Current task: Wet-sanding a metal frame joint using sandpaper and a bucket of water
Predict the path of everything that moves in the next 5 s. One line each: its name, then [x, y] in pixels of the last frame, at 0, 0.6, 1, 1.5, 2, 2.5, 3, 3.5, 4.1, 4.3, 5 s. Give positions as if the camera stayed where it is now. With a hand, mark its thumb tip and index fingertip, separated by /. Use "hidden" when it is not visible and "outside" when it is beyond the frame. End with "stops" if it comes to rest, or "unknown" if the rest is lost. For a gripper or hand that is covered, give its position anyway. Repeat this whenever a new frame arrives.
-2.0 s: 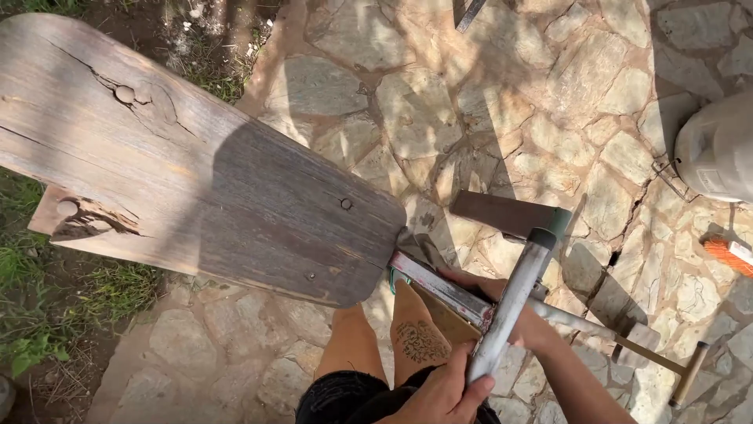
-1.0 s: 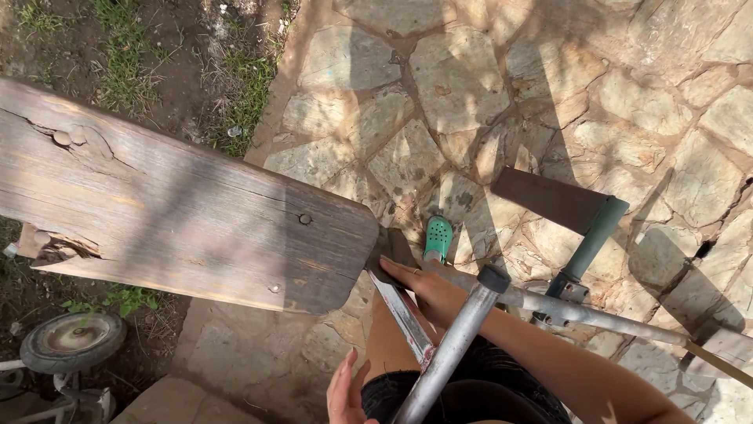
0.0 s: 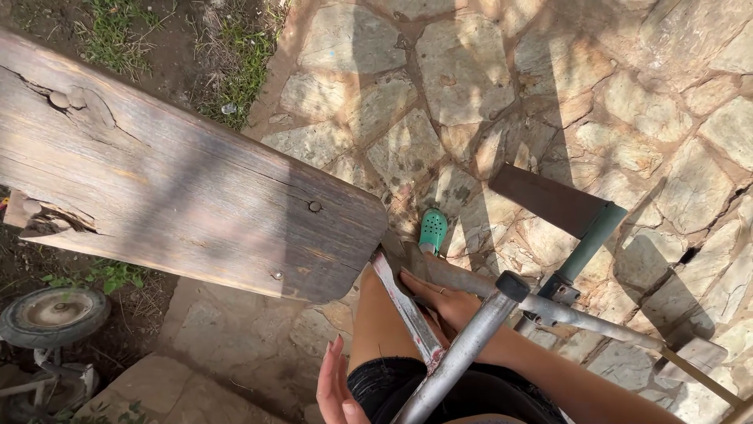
dark sandpaper sheet: [406, 264] [403, 258] [404, 237] [414, 276] [416, 277] [399, 257] [399, 254] [403, 240] [395, 243] [396, 237] [398, 235]
metal frame with wooden seat and T-handle: [385, 265] [383, 263] [384, 261] [383, 263] [366, 262] [359, 266] [369, 252] [380, 259] [369, 251] [367, 254] [347, 263]
left hand: [346, 394]/[327, 351] [350, 392]/[328, 354] [337, 398]/[319, 358] [340, 401]/[322, 364] [318, 389]/[313, 357] [309, 389]/[305, 360] [317, 370]/[301, 348] [321, 374]/[302, 350] [312, 365]/[295, 345] [308, 368]/[296, 344] [311, 377]/[299, 342]
right hand: [413, 303]/[399, 267] [418, 309]/[407, 272] [408, 293]/[392, 255] [458, 346]/[425, 323] [456, 333]/[436, 303] [423, 278]/[403, 265] [404, 282]/[388, 252] [407, 280]/[386, 246] [402, 275]/[388, 247] [404, 276]/[385, 246] [404, 265]/[401, 251]

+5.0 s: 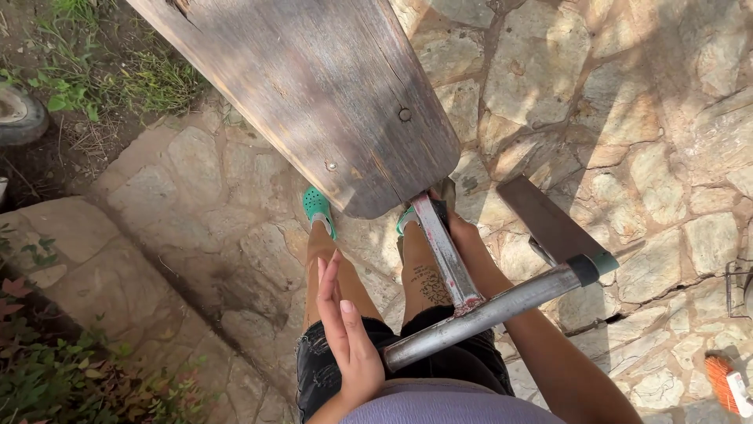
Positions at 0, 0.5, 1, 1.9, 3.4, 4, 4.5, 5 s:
metal frame with wooden seat and T-handle: [424, 208] [427, 205] [438, 216] [442, 216] [423, 206] [424, 204] [430, 205] [429, 200]
left hand: [345, 307]/[335, 267] [338, 298]/[329, 263] [341, 291]/[335, 259] [343, 297]/[334, 263] [323, 287]/[315, 258] [322, 287]/[318, 261] [333, 288]/[326, 258] [326, 281]/[323, 255]
right hand: [438, 232]/[435, 217] [438, 263]/[436, 215] [428, 234]/[431, 193] [431, 249]/[436, 194] [415, 240]/[418, 195] [420, 239]/[426, 200] [433, 261]/[430, 211] [428, 288]/[436, 215]

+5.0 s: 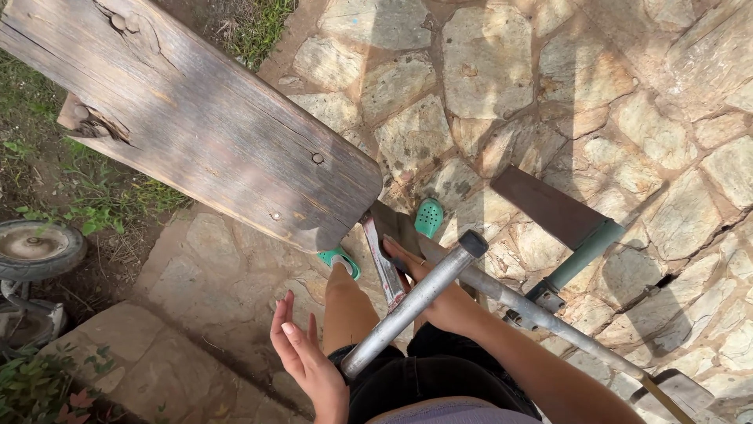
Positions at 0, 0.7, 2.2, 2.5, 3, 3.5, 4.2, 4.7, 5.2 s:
dark sandpaper sheet: [397, 231] [402, 226] [394, 224] [397, 222] [392, 222] [397, 212] [393, 231] [396, 220] [402, 241]
right hand: [390, 310]/[386, 239] [419, 294]/[397, 262] [396, 257]/[389, 228] [401, 262]/[391, 227] [398, 254]/[382, 220] [389, 261]/[381, 217] [402, 274]/[390, 243] [397, 267]/[386, 238] [421, 285]/[399, 253]

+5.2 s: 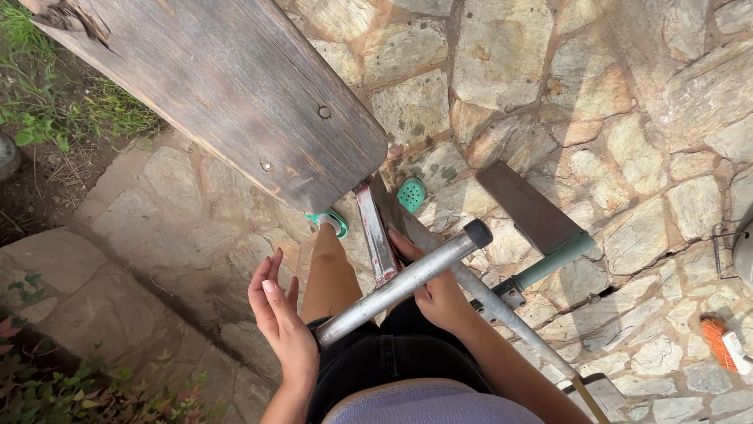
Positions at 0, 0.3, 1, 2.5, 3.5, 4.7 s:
dark sandpaper sheet: [398, 221] [396, 224] [395, 195] [398, 170] [397, 200] [394, 206]
metal frame with wooden seat and T-handle: [365, 197] [363, 196] [364, 195] [367, 205] [375, 209] [355, 189]
right hand: [408, 270]/[392, 234] [415, 279]/[390, 233] [384, 234]/[380, 192] [398, 209]/[367, 174] [383, 254]/[384, 207] [408, 268]/[393, 250]

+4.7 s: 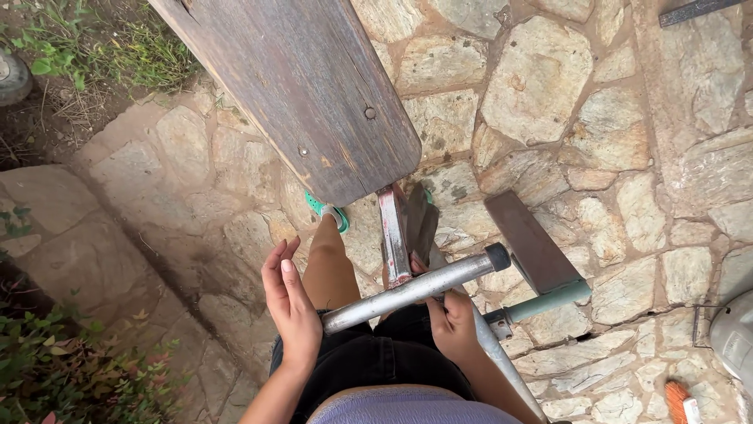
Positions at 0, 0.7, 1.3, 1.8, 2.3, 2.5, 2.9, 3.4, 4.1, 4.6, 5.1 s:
dark sandpaper sheet: [420, 224] [450, 232] [418, 206] [420, 205] [423, 231] [426, 206] [421, 228] [427, 245] [422, 211] [422, 194] [412, 191]
metal frame with wooden seat and T-handle: [387, 200] [388, 201] [392, 208] [394, 219] [359, 246] [333, 249] [336, 228] [332, 208] [384, 193] [389, 188] [391, 185]
left hand: [285, 267]/[285, 245] [283, 270]/[285, 249] [289, 280]/[292, 255] [293, 283]/[290, 257] [297, 311]/[282, 267] [314, 344]/[311, 286] [356, 399]/[359, 347] [340, 358]/[348, 314] [348, 307]/[346, 264] [341, 300]/[327, 259] [330, 284]/[312, 245]
right hand: [422, 288]/[410, 267] [445, 260]/[446, 252] [419, 237]/[411, 216] [411, 235]/[401, 215] [417, 260]/[413, 231] [438, 225]/[432, 233] [410, 257]/[409, 237] [420, 274]/[421, 255] [404, 270]/[408, 225] [442, 254]/[398, 211] [409, 247]/[398, 196]

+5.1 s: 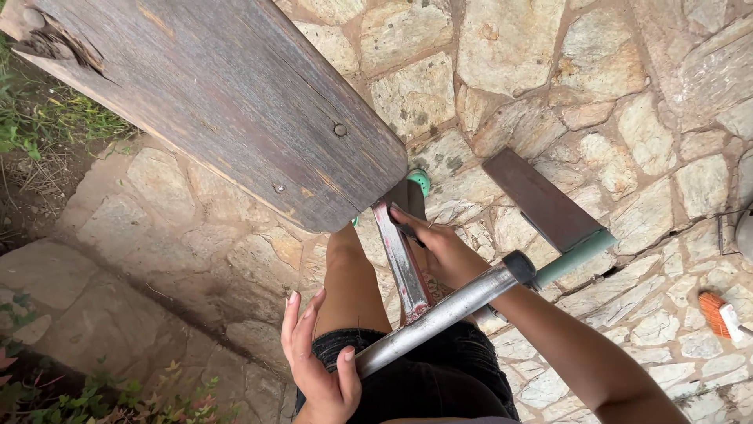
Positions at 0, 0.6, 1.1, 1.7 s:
dark sandpaper sheet: [408, 203] [416, 216] [419, 195] [423, 245]
left hand: [347, 351]/[316, 313] [340, 358]/[312, 315] [344, 363]/[315, 320] [342, 372]/[315, 328]
right hand: [420, 262]/[394, 213] [409, 278]/[406, 237] [411, 243]/[402, 211] [415, 255]/[408, 225]

